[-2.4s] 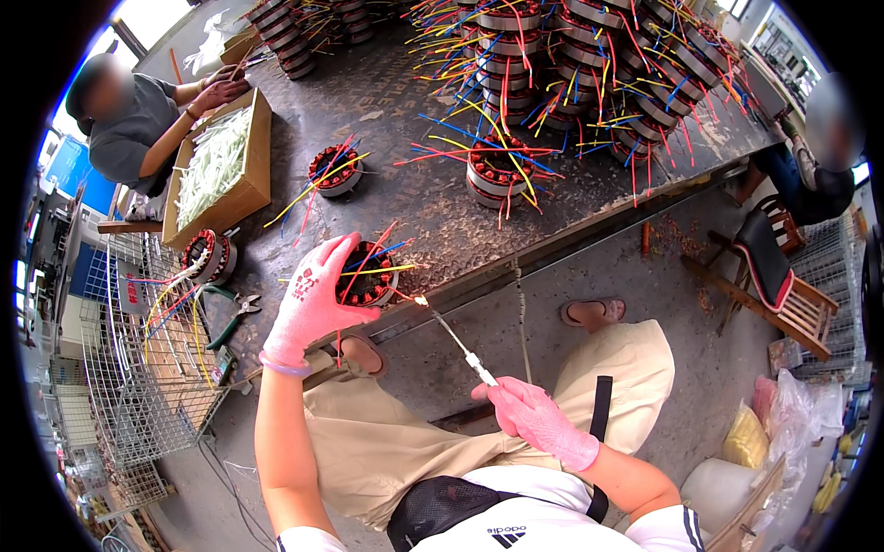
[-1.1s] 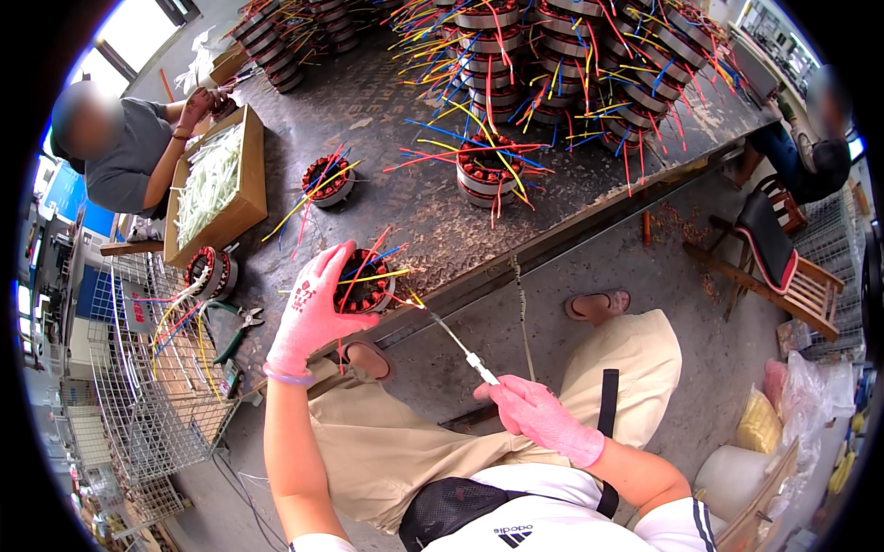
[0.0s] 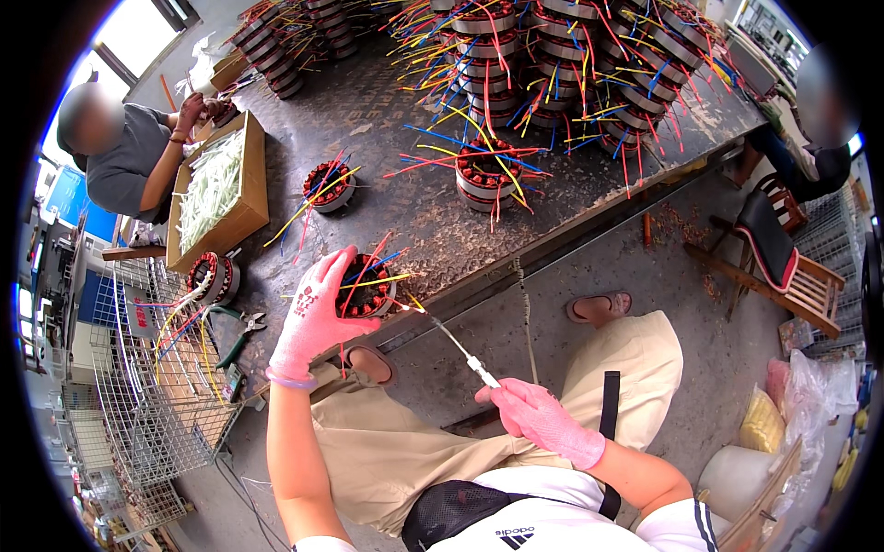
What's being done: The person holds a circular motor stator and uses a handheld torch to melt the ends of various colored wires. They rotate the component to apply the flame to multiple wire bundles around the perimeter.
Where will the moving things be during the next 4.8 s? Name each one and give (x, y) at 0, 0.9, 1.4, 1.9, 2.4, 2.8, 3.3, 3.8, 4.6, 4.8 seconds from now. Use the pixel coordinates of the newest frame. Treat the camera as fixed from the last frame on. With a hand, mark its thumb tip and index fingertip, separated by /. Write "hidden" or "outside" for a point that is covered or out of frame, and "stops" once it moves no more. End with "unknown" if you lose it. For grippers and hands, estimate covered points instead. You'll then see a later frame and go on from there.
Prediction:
handheld gas torch: (475, 364) (477, 363) (481, 350) (491, 358) (478, 339) (500, 336) (481, 351) stops
right hand: (495, 392)/(480, 401) (496, 392)/(479, 400) (497, 377)/(474, 384) (506, 381)/(489, 396) (506, 368)/(488, 377) (519, 366)/(504, 372) (501, 382)/(484, 387) stops

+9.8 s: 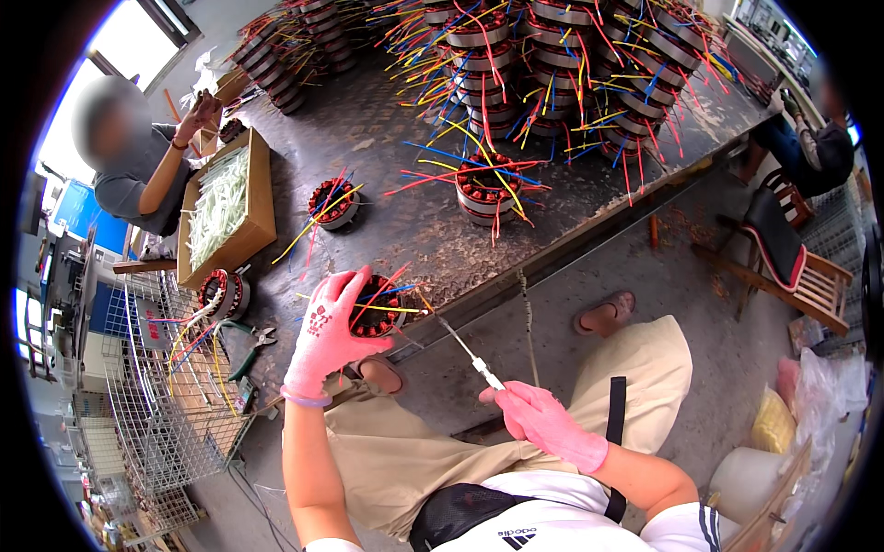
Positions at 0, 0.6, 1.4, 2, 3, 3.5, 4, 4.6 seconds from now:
motor stator with colored wires: (374, 306) (362, 312) (349, 323) (381, 308) (378, 312) stops
handheld gas torch: (479, 364) (518, 343) (497, 335) (501, 363) (484, 360) stops
left hand: (382, 343)/(367, 268) (378, 347)/(361, 273) (377, 358)/(344, 282) (392, 339)/(375, 270) stops
right hand: (499, 392)/(482, 400) (537, 375)/(515, 380) (522, 363)/(500, 367) (522, 392)/(502, 393) (506, 391)/(489, 394) (502, 391)/(483, 396) stops

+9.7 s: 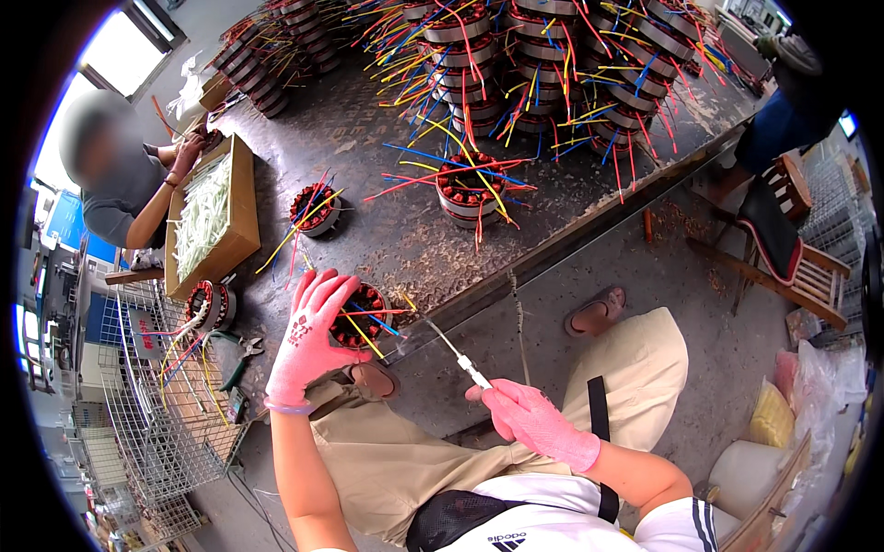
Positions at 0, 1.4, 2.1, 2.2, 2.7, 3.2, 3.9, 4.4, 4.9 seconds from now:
motor stator with colored wires: (358, 317) (355, 316) (357, 315) (357, 315) (357, 315) (358, 315) (360, 315) (332, 313) (306, 194)
handheld gas torch: (466, 363) (464, 366) (462, 366) (462, 364) (462, 366) (462, 365) (464, 366) (530, 350) (600, 319)
right hand: (486, 396)/(470, 401) (484, 396)/(469, 405) (483, 397)/(469, 407) (482, 398)/(469, 406) (481, 397)/(469, 407) (481, 397)/(471, 411) (484, 397)/(470, 406) (552, 381)/(527, 384) (618, 356)/(587, 360)

